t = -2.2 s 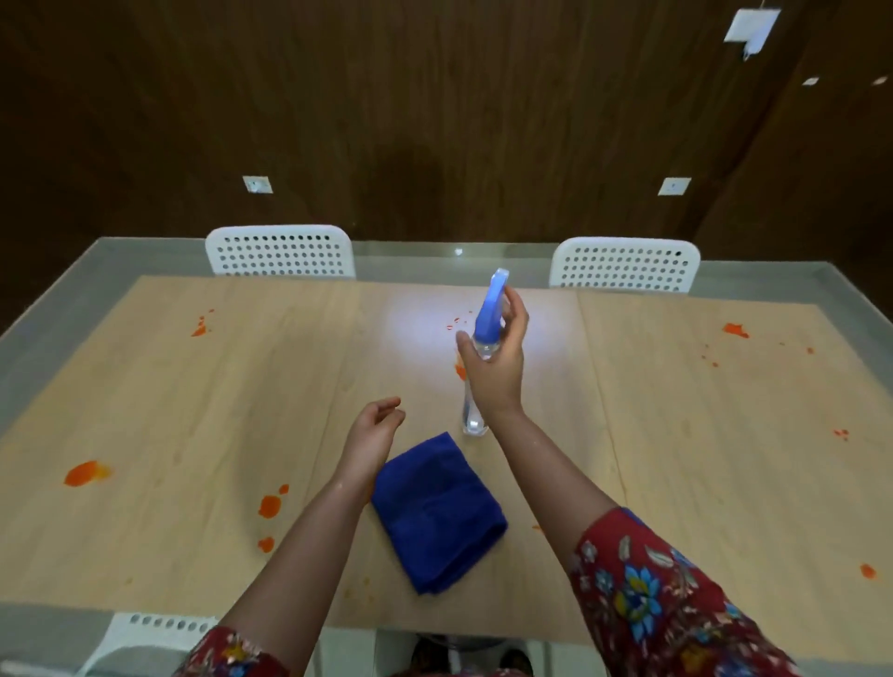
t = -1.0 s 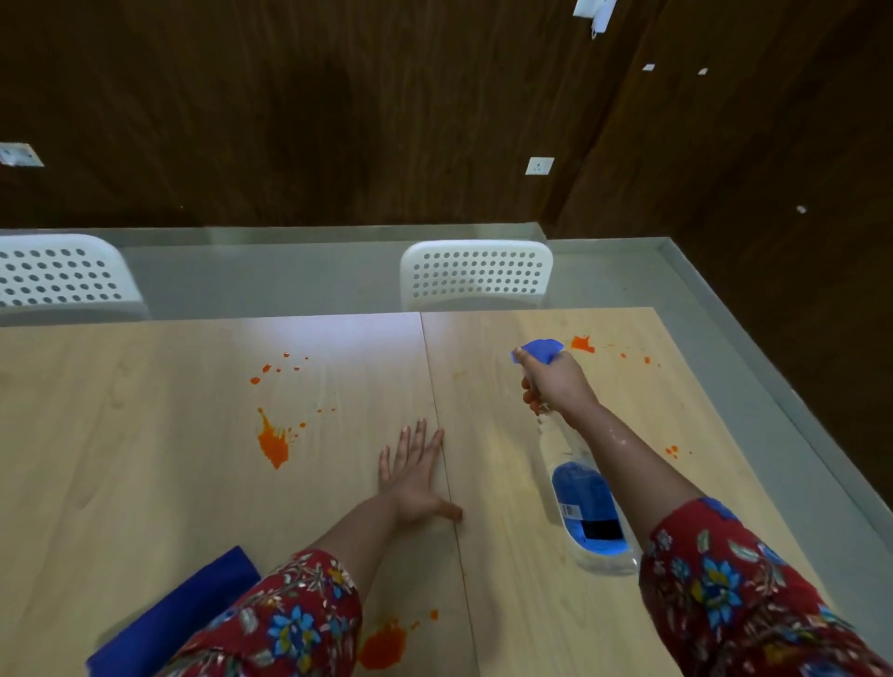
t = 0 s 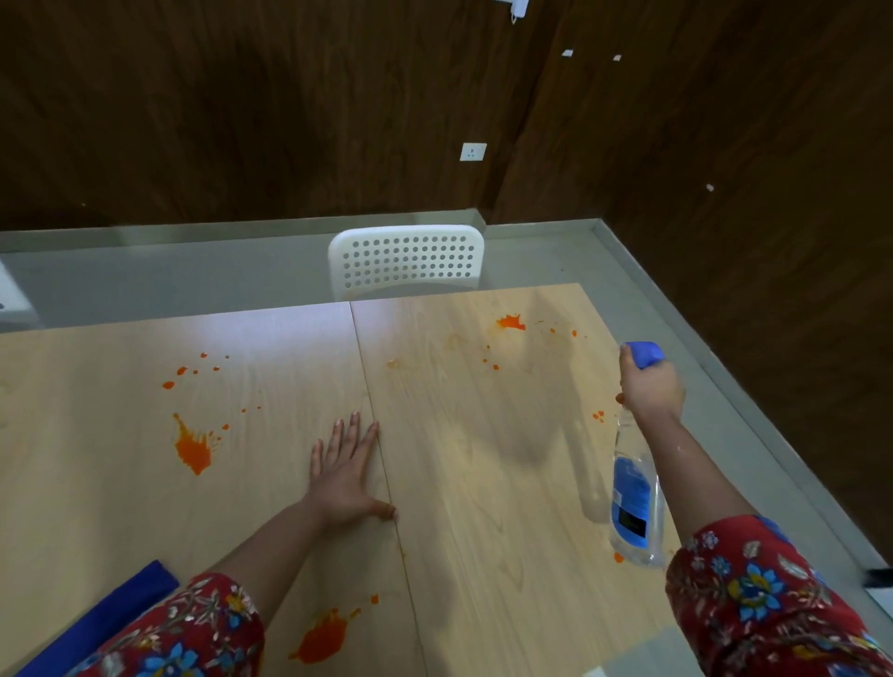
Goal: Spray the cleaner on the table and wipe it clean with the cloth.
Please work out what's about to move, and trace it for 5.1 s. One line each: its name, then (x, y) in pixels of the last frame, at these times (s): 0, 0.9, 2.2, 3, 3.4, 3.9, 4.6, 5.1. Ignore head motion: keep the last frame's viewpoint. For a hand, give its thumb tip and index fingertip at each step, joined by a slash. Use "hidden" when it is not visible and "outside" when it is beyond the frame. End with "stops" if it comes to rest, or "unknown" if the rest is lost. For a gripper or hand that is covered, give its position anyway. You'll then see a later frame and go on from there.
clear spray bottle with blue trigger: (638, 463) (602, 625) outside outside (51, 497) stops
blue cloth: (98, 624) (98, 624) (98, 624) outside outside (469, 577) (487, 551) (436, 574)
left hand: (400, 510)/(370, 417) (415, 554)/(379, 447) (328, 561)/(328, 507) (84, 638)/(71, 640) (122, 653)/(116, 643) (342, 521)/(343, 485) (365, 532)/(357, 474) (364, 531)/(358, 475)
right hand: (628, 347)/(623, 380) (519, 483)/(519, 496) (497, 558)/(498, 570) outside (159, 662)/(200, 613) (457, 572)/(457, 537) (446, 530)/(465, 489) (399, 567)/(404, 518)

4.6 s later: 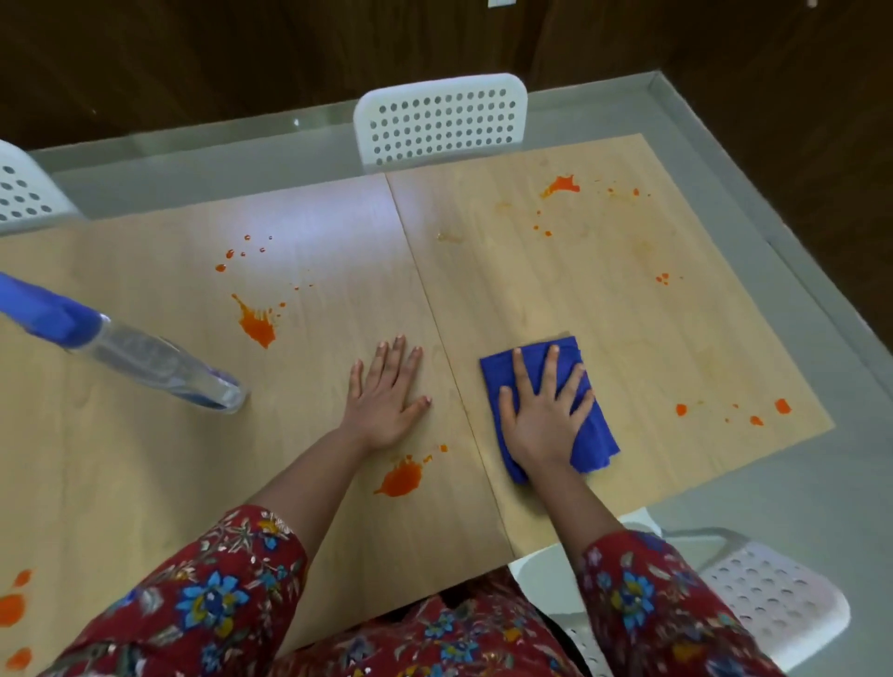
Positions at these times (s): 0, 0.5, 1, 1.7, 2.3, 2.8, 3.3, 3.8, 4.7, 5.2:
blue cloth: (547, 408) (499, 427) (579, 459) (674, 380) (697, 420) (764, 435) (746, 404) (705, 354) (620, 360) (582, 342)
left hand: (428, 393)/(414, 342) (427, 393)/(415, 344) (452, 386)/(426, 334) (509, 384)/(485, 318) (549, 372)/(535, 301) (559, 369)/(546, 300) (569, 363)/(549, 298) (567, 362)/(547, 297) (429, 300)/(418, 268) (418, 299)/(410, 264)
right hand: (506, 389)/(522, 353) (463, 422)/(464, 382) (542, 453)/(542, 411) (644, 351)/(666, 330) (662, 397)/(677, 370) (745, 402)/(767, 398) (713, 369)/(751, 359) (683, 334)/(694, 314) (589, 349)/(602, 321) (553, 333)/(565, 302)

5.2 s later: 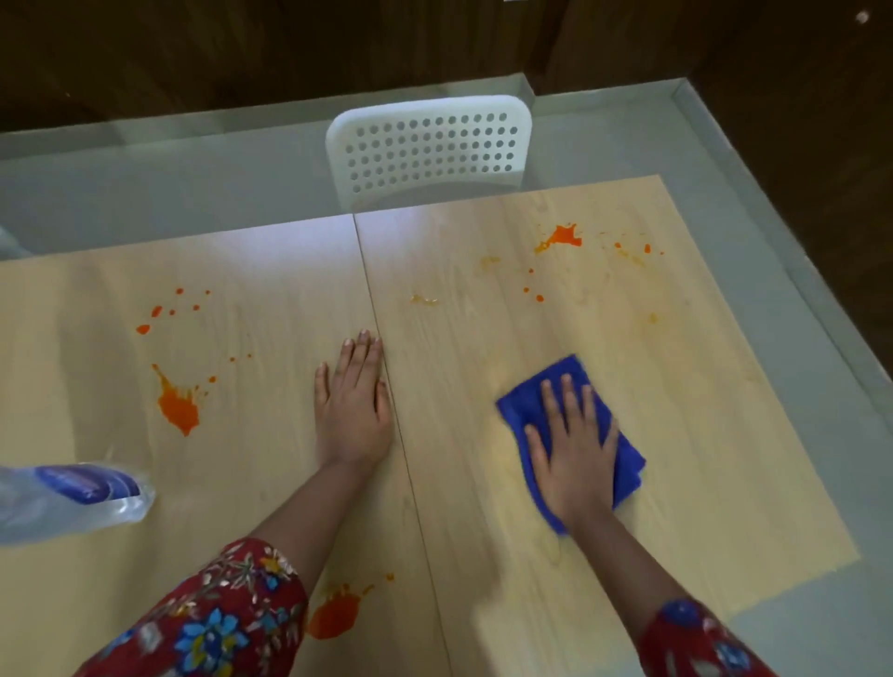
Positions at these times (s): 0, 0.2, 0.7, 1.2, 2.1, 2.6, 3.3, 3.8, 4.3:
blue cloth: (569, 441) (474, 435) (442, 377) (437, 360) (445, 271) (496, 309) (566, 245) (591, 227) (662, 233)
left hand: (377, 380)/(372, 336) (375, 375)/(369, 334) (346, 303)/(339, 264) (342, 304)/(331, 261) (362, 305)/(358, 266) (367, 307)/(366, 271) (398, 262)/(394, 235) (440, 249)/(424, 217) (510, 257)/(497, 216)
right hand: (535, 428)/(554, 387) (434, 435)/(435, 388) (406, 382)/(395, 342) (404, 355)/(404, 312) (414, 262)/(421, 225) (465, 307)/(465, 269) (536, 227)/(543, 204) (562, 205)/(577, 183) (641, 214)/(656, 194)

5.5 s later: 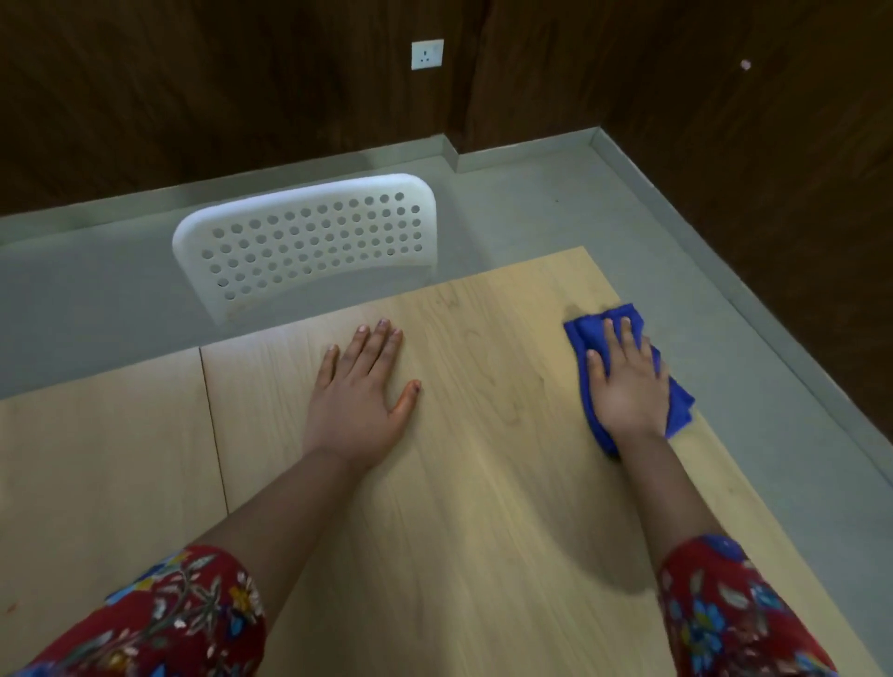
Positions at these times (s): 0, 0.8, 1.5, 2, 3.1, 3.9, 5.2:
blue cloth: (627, 378) (538, 343) (704, 499) outside (501, 470) (326, 390) (588, 634)
left hand: (411, 378)/(393, 325) (412, 379)/(392, 322) (433, 427)/(430, 386) (424, 630)/(423, 537) (265, 568)/(235, 493) (201, 579)/(154, 503) outside/(194, 635)
right hand: (596, 351)/(611, 323) (499, 327)/(509, 289) (670, 468)/(696, 436) outside/(635, 664) (460, 468)/(461, 417) (277, 387)/(288, 340) (535, 619)/(565, 561)

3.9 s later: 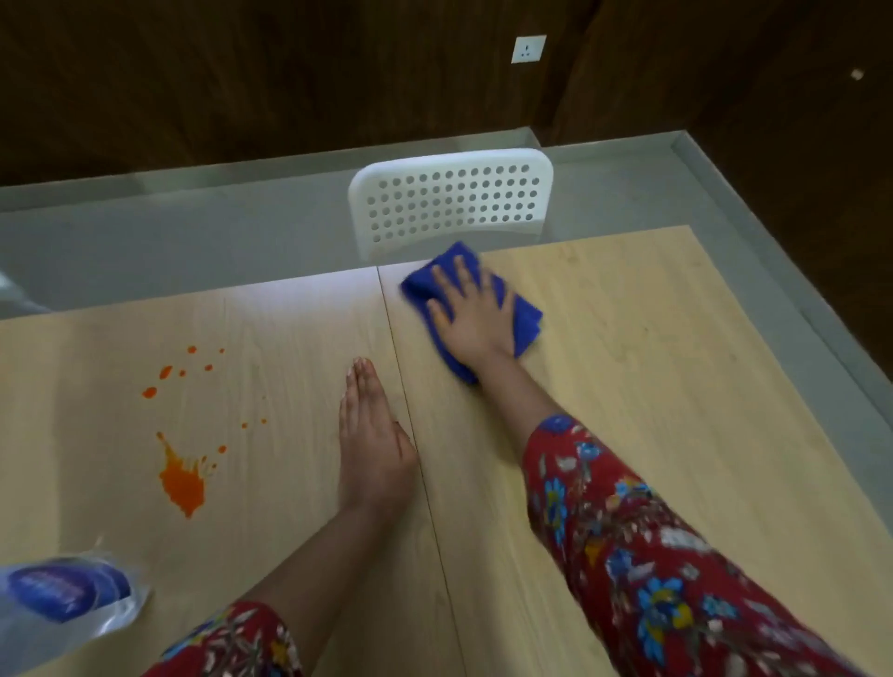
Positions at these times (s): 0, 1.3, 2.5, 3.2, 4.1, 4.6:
clear spray bottle with blue trigger: (49, 607) (49, 607) outside (108, 553) outside outside
blue cloth: (470, 310) (672, 530) (519, 530) stops
left hand: (390, 422)/(363, 362) (430, 544)/(387, 455) outside (139, 370)/(143, 431) outside outside
right hand: (436, 300)/(442, 268) (632, 499)/(659, 464) (253, 568)/(280, 498) (319, 527)/(345, 458) (322, 527)/(348, 458) (345, 504)/(350, 465)

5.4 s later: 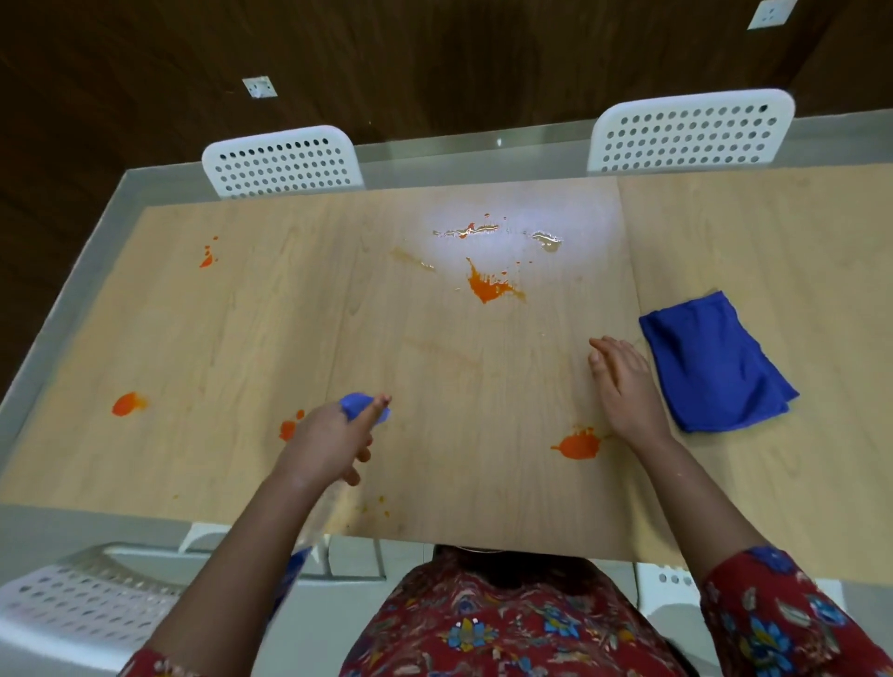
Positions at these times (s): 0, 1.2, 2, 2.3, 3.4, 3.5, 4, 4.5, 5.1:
clear spray bottle with blue trigger: (315, 516) (196, 301) (229, 309) stops
blue cloth: (716, 364) (716, 364) (717, 362) (628, 290) (623, 228) (591, 204) (504, 218) (446, 243) (436, 197)
left hand: (385, 391)/(382, 420) (161, 240)/(148, 246) (492, 325)/(494, 299) (464, 295)/(465, 273) (415, 260)/(408, 238) (414, 259)/(407, 237) (354, 275)/(350, 257) (351, 275)/(350, 255) (346, 273)/(339, 255)
right hand: (595, 354)/(593, 341) (456, 381)/(456, 367) (649, 340)/(653, 312) (584, 271)/(602, 236) (593, 207)/(607, 190) (560, 183)/(574, 167) (474, 214)/(476, 192) (426, 255)/(408, 239) (411, 201)/(402, 185)

